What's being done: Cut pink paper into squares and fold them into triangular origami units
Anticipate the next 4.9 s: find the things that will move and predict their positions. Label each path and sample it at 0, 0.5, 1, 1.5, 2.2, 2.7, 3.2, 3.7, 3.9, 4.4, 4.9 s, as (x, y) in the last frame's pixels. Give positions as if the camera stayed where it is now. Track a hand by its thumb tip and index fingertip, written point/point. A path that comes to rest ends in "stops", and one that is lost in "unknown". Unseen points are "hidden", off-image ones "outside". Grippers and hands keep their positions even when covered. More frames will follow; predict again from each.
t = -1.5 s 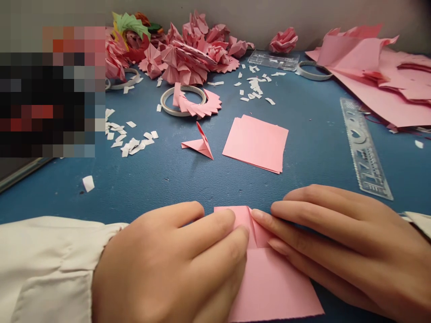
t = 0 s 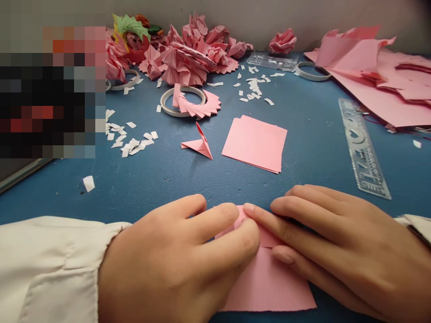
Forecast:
left hand: (244, 250)/(250, 252) (237, 242)/(241, 245) (225, 210)/(209, 221) (221, 209)/(209, 224) (229, 242)/(231, 255) (236, 251)/(252, 236) (241, 244)/(254, 231) (241, 251)/(253, 233) (240, 258)/(253, 239) (240, 262)/(253, 243) (237, 268)/(252, 241)
right hand: (275, 255)/(253, 226) (281, 265)/(288, 271) (286, 250)/(279, 262) (300, 250)/(300, 275) unknown

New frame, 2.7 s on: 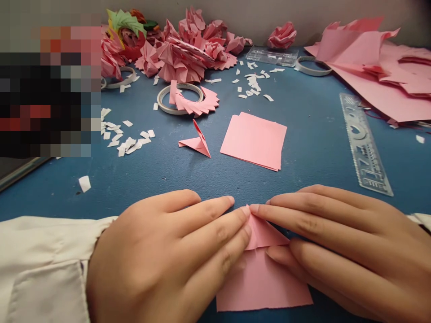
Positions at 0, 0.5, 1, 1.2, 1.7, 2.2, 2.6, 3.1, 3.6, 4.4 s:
left hand: (233, 252)/(251, 235) (238, 244)/(252, 231) (239, 251)/(251, 233) (238, 259)/(251, 239) (237, 263)/(252, 242) (235, 270)/(251, 240) (234, 262)/(251, 239) (236, 257)/(251, 241) (242, 239)/(241, 253) (228, 241)/(249, 245)
right hand: (285, 242)/(283, 256) (279, 240)/(272, 249) (280, 248)/(277, 251) (276, 240)/(265, 238) (296, 239)/(258, 232) (298, 239)/(259, 232) (293, 239)/(257, 236) (261, 271)/(236, 233) (278, 241)/(251, 235) (278, 228)/(245, 210)

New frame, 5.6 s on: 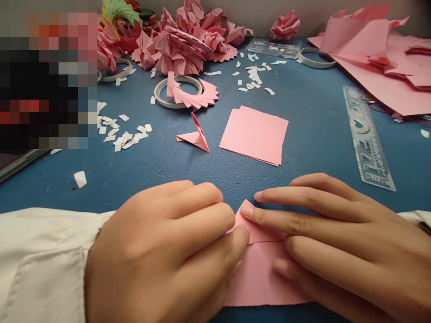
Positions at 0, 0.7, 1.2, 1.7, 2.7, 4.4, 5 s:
pink origami paper sheet: (256, 254) (254, 254) (253, 254) (253, 255) (254, 255) (257, 253) (254, 238)
left hand: (233, 242)/(247, 233) (226, 225)/(242, 211) (223, 222)/(247, 205) (222, 219)/(223, 231) (229, 230)/(185, 280) (237, 247)/(228, 260) (270, 296)/(244, 281)
right hand: (276, 260)/(274, 260) (270, 302)/(275, 262) (280, 244)/(274, 258) (279, 247)/(271, 258) (283, 243)/(271, 254) (287, 261)/(264, 261) (290, 249)/(284, 271)

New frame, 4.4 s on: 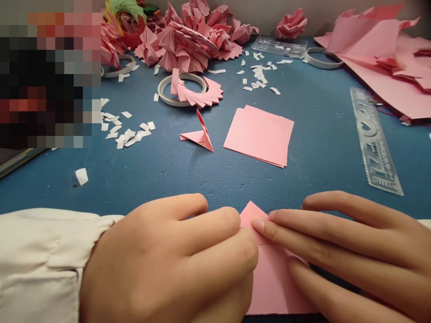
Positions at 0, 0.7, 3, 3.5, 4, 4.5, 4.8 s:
pink origami paper sheet: (263, 256) (260, 240) (255, 220) stops
left hand: (244, 250)/(232, 262) (281, 303)/(249, 285) (238, 266)/(252, 242) (233, 288)/(251, 254) (229, 284)/(255, 247) (207, 287)/(233, 259) (230, 255)/(225, 258)
right hand: (294, 265)/(269, 265) (298, 254)/(291, 276) (266, 280)/(256, 261) (285, 247)/(270, 248) (285, 261)/(258, 253) (289, 283)/(277, 259) (277, 247)/(283, 271)

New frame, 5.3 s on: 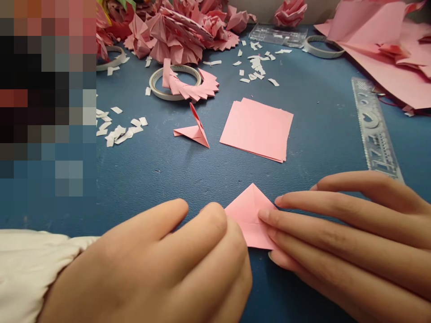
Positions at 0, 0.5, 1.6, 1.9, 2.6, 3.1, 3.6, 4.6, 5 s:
left hand: (245, 274)/(227, 271) (235, 235)/(229, 236) (222, 230)/(214, 269) (207, 230)/(209, 269) (236, 235)/(241, 235) (227, 243)/(224, 245) (196, 242)/(187, 279) (229, 233)/(235, 246) unknown
right hand: (275, 227)/(269, 247) (276, 217)/(285, 235) (275, 211)/(293, 233) (273, 211)/(289, 230) (280, 250)/(306, 239) (317, 223)/(304, 243) (299, 249)/(258, 243) (284, 231)/(298, 263) (281, 226)/(293, 253)

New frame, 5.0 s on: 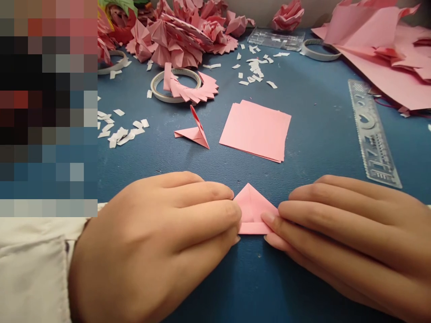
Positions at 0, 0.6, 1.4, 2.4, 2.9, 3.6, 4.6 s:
right hand: (279, 224)/(291, 250) (282, 219)/(290, 246) (286, 241)/(298, 265) (286, 242)/(290, 268) (277, 208)/(274, 213) (279, 216)/(275, 222) (280, 224)/(275, 236)

